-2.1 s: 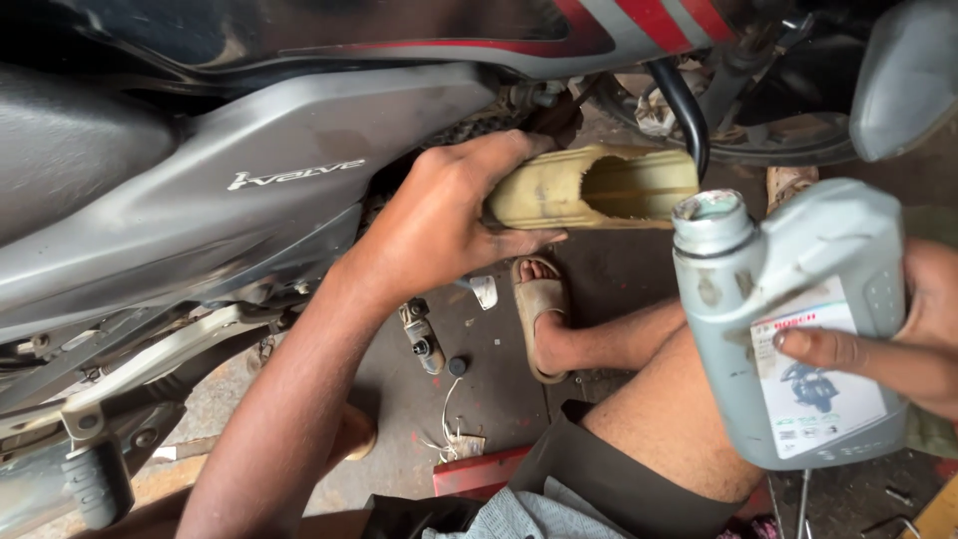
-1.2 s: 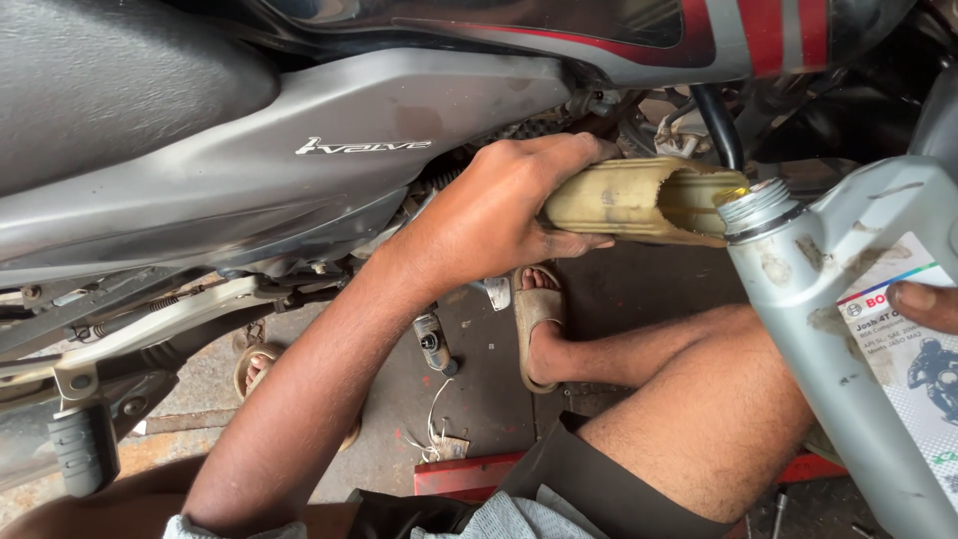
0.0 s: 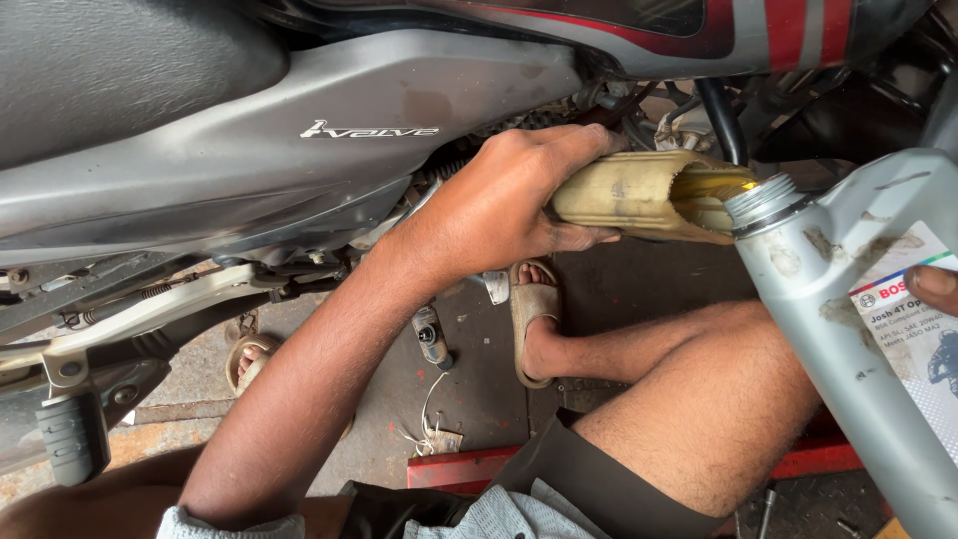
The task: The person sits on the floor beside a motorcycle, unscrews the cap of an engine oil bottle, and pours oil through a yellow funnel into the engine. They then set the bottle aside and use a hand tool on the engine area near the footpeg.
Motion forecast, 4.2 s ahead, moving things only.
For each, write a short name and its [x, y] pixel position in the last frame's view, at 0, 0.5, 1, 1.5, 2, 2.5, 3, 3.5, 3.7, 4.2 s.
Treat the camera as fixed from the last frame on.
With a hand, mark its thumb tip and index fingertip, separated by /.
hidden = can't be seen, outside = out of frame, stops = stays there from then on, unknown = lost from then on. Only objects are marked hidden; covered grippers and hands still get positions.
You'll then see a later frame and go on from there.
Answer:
grey engine oil bottle: [880, 326] [870, 336] [858, 333] [866, 327] [862, 332] [859, 356] outside outside outside outside
yellow cut-bottle funnel: [653, 196] [649, 195] [642, 196] [643, 196] [650, 197] [625, 208] [633, 215] [627, 222] [628, 222] [618, 230]
left hand: [605, 245]/[607, 158] [604, 243]/[609, 154] [599, 245]/[602, 158] [600, 244]/[603, 155] [604, 245]/[608, 155] [584, 255]/[589, 177] [598, 259]/[591, 182] [592, 265]/[596, 183] [589, 265]/[588, 188] [586, 273]/[585, 198]
right hand: [885, 279]/[871, 257] [868, 297]/[839, 254] [847, 297]/[834, 253] [859, 285]/[847, 252] [847, 314]/[846, 260] [823, 360]/[853, 268] outside outside outside outside

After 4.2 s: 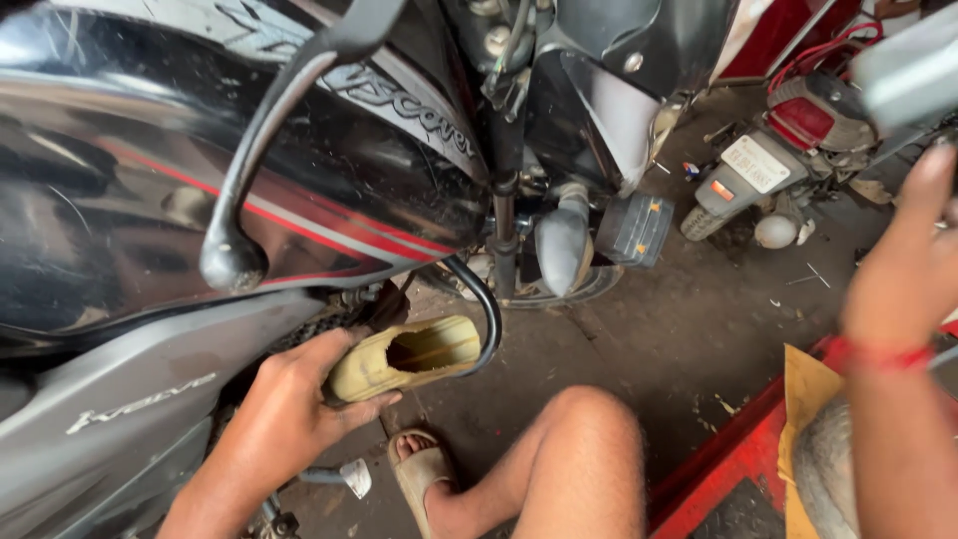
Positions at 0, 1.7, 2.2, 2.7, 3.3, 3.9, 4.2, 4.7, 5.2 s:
grey engine oil bottle: [913, 72] hidden hidden [696, 285] [585, 354] [576, 342] [578, 331] [578, 318] [575, 315]
left hand: [391, 401]/[367, 348] [403, 399]/[376, 340] [401, 394]/[376, 334] [399, 396]/[372, 332] [398, 391]/[369, 330] stops
right hand: [916, 173]/[902, 167] [719, 427]/[722, 421] unknown

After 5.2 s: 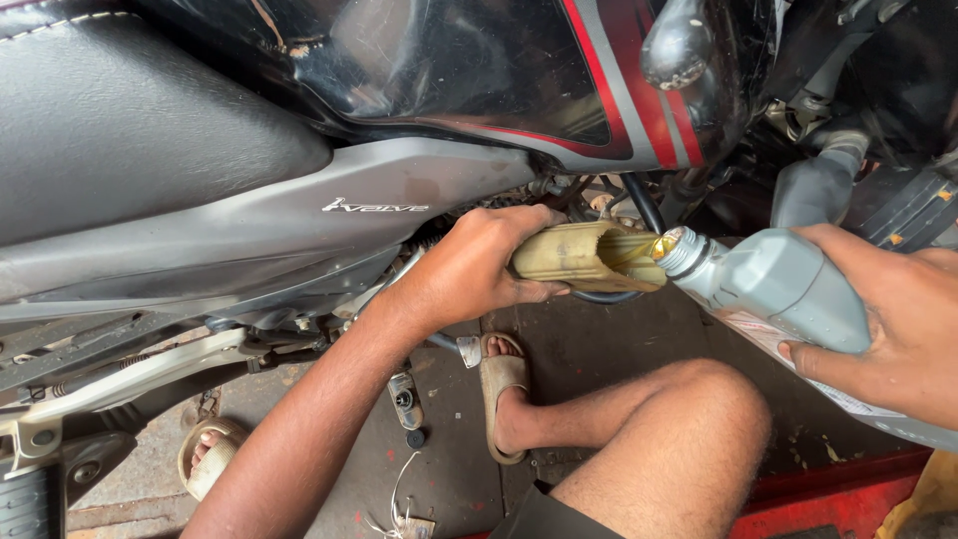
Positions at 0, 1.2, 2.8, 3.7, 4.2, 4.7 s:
grey engine oil bottle: [793, 311] [784, 324] outside outside stops
yellow cut-bottle funnel: [588, 256] [586, 255] [590, 270] [588, 281] [588, 288] [588, 289]
left hand: [563, 298]/[563, 224] [558, 298]/[560, 222] [564, 311]/[562, 250] [562, 318]/[557, 259] [562, 325]/[562, 252] [559, 322]/[563, 244]
right hand: [784, 356]/[776, 255] [761, 358]/[771, 264] outside [637, 391]/[684, 360] [570, 351]/[619, 303] [595, 337]/[650, 291]

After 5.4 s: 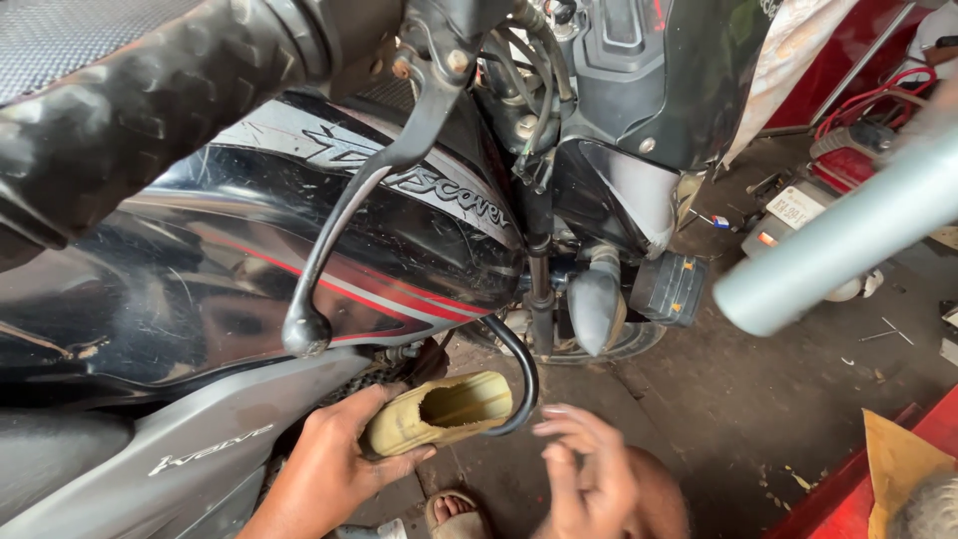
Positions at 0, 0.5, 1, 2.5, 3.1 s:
grey engine oil bottle: [838, 240] [864, 260] [742, 305] [580, 321] [575, 326]
yellow cut-bottle funnel: [437, 413] [436, 418] [443, 393] [441, 382] [440, 383]
left hand: [423, 458]/[408, 395] [421, 462]/[409, 393] [430, 437]/[410, 377] [430, 431]/[412, 366] [431, 430]/[410, 366]
right hand: [555, 444]/[571, 410] [790, 277]/[936, 237] [711, 319]/[774, 252] [550, 362]/[554, 279] [538, 373]/[549, 286]

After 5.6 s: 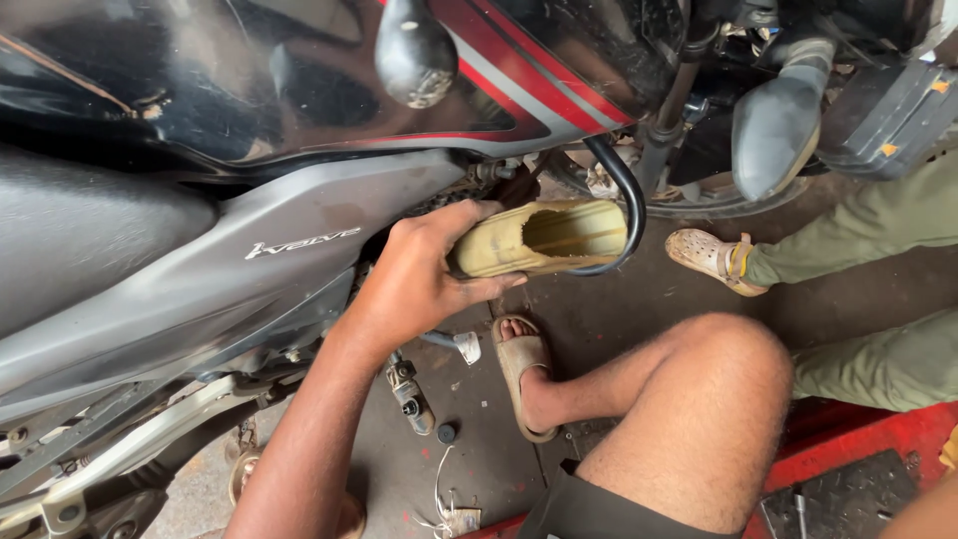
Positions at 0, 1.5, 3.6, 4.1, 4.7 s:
yellow cut-bottle funnel: [539, 240] [534, 225] [557, 223] [565, 227] [564, 230]
left hand: [518, 287]/[497, 209] [528, 276]/[497, 194] [532, 265]/[519, 196] [537, 270]/[531, 198] [535, 276]/[514, 197]
right hand: [885, 339]/[928, 286] [455, 445]/[456, 424] outside [596, 293]/[682, 208] [561, 278]/[585, 178]

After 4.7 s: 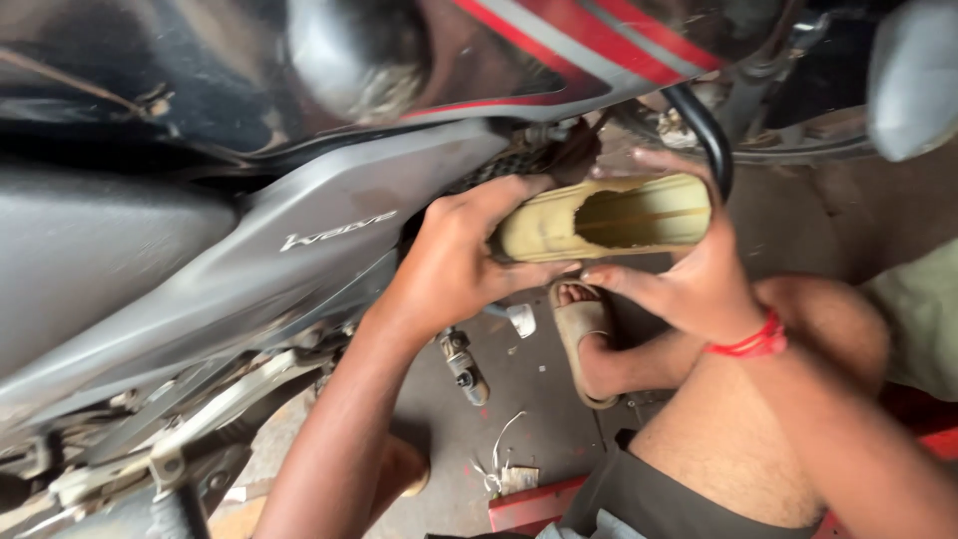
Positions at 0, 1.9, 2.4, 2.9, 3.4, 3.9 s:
yellow cut-bottle funnel: [602, 219] [612, 214] [613, 212] [613, 218] [629, 178] [626, 220]
metal kick-start lever: hidden [422, 329] [422, 329] [431, 360] [441, 391] [445, 404]
right hand: [595, 273]/[630, 155] [614, 265]/[653, 171] [610, 262]/[644, 173] [608, 263]/[631, 187] [612, 230]/[632, 165] [613, 264]/[638, 181]

